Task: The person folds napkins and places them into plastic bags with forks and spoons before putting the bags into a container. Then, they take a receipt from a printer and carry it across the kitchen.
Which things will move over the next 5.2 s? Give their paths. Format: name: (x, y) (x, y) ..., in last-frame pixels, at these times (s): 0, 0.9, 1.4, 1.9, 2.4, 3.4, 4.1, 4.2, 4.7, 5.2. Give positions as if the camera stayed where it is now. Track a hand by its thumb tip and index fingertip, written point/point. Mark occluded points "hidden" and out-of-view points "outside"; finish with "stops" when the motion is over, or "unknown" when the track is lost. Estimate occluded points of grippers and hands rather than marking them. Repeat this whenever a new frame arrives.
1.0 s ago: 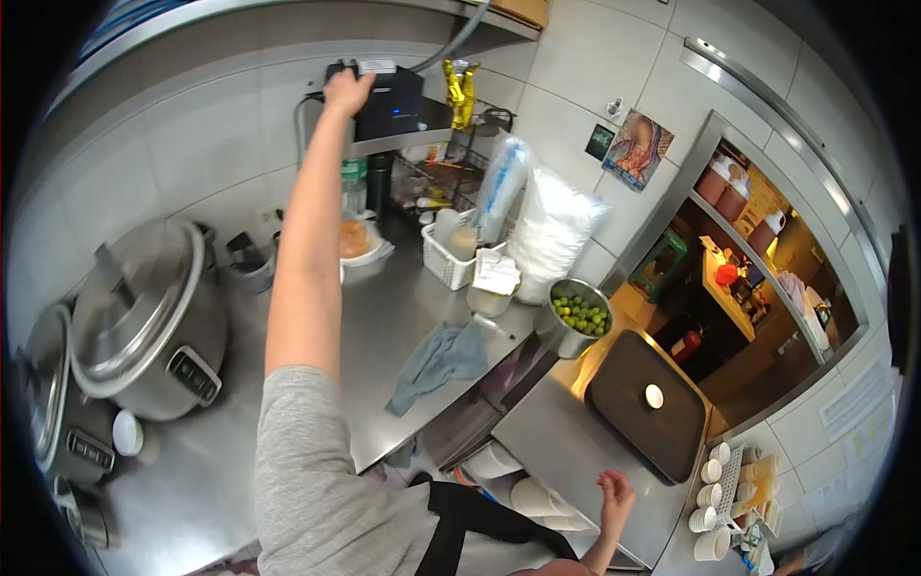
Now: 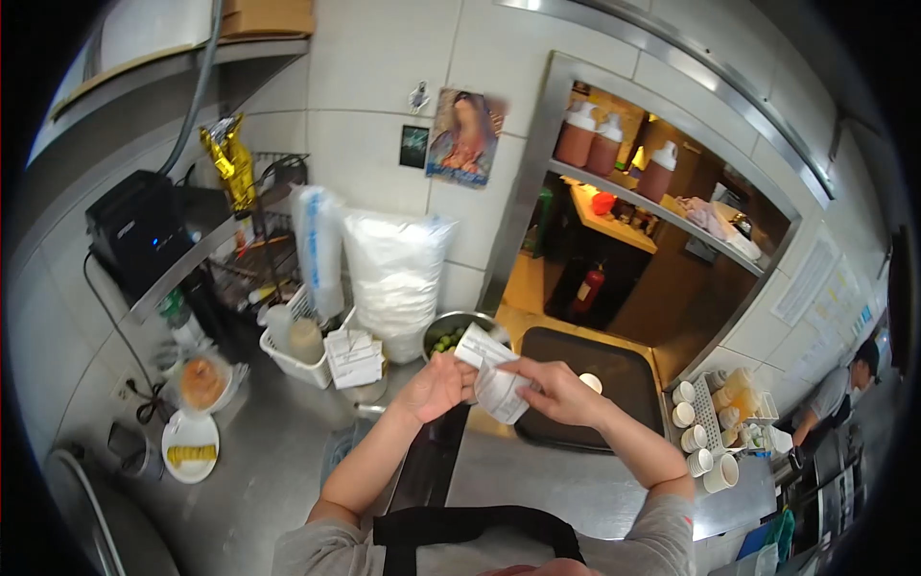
white printed receipt: (492, 374) (318, 243) (407, 269) (475, 302) (393, 283) (517, 370) (753, 552) (758, 563) (778, 549) (796, 552)
white order slip: hidden hidden hidden (514, 336) (520, 124) hidden hidden hidden hidden hidden
left hand: (439, 352)/(482, 345) (312, 257)/(323, 248) (398, 283)/(413, 270) (450, 294)/(485, 291) (421, 297)/(406, 277) (536, 384)/(531, 361) (760, 524)/(759, 536) (763, 541)/(762, 547) (780, 545)/(785, 539) (798, 548)/(805, 536)
right hand: (528, 383)/(509, 358) (372, 222)/(371, 212) (423, 329)/(439, 275) (525, 338)/(521, 334) (558, 119)/(546, 88) (575, 359)/(556, 373) (766, 560)/(761, 561) (768, 573)/(764, 573) outside unknown

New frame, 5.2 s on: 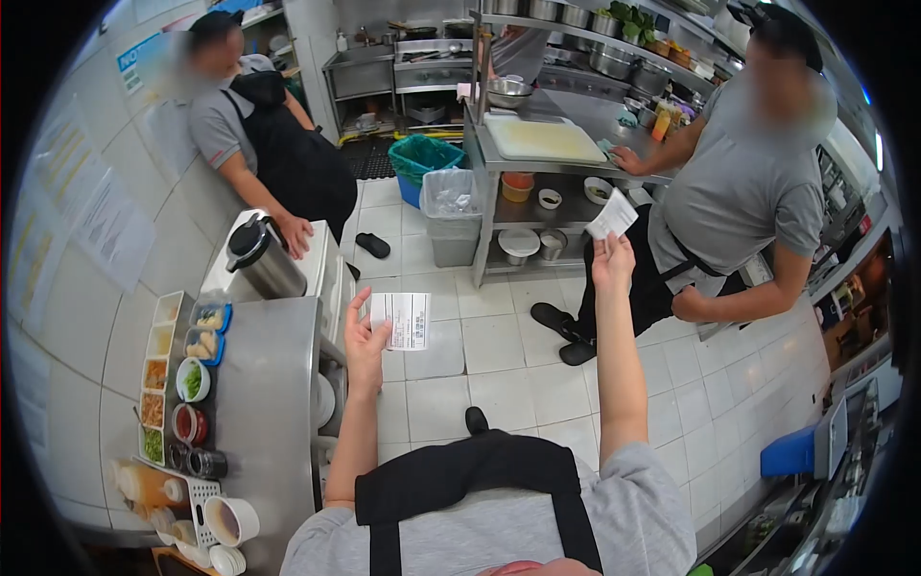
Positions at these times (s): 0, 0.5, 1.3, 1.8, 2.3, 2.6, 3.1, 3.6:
white printed receipt: (400, 321) (429, 313) (693, 397) (796, 448) (819, 425) (837, 399) (840, 383) (835, 337)
white order slip: (612, 217) (618, 191) hidden hidden hidden hidden hidden hidden
left hand: (389, 320)/(369, 287) (423, 310)/(404, 290) (694, 384)/(693, 369) (802, 437)/(802, 433) (823, 416)/(823, 416) (840, 391)/(840, 392) (844, 376)/(844, 377) (837, 329)/(837, 330)
right hand: (611, 227)/(614, 221) (633, 214)/(633, 209) (693, 400)/(688, 404) (785, 497)/(777, 504) (811, 449)/(811, 448) (825, 426)/(826, 425) (843, 387)/(840, 386) (836, 338)/(834, 342)

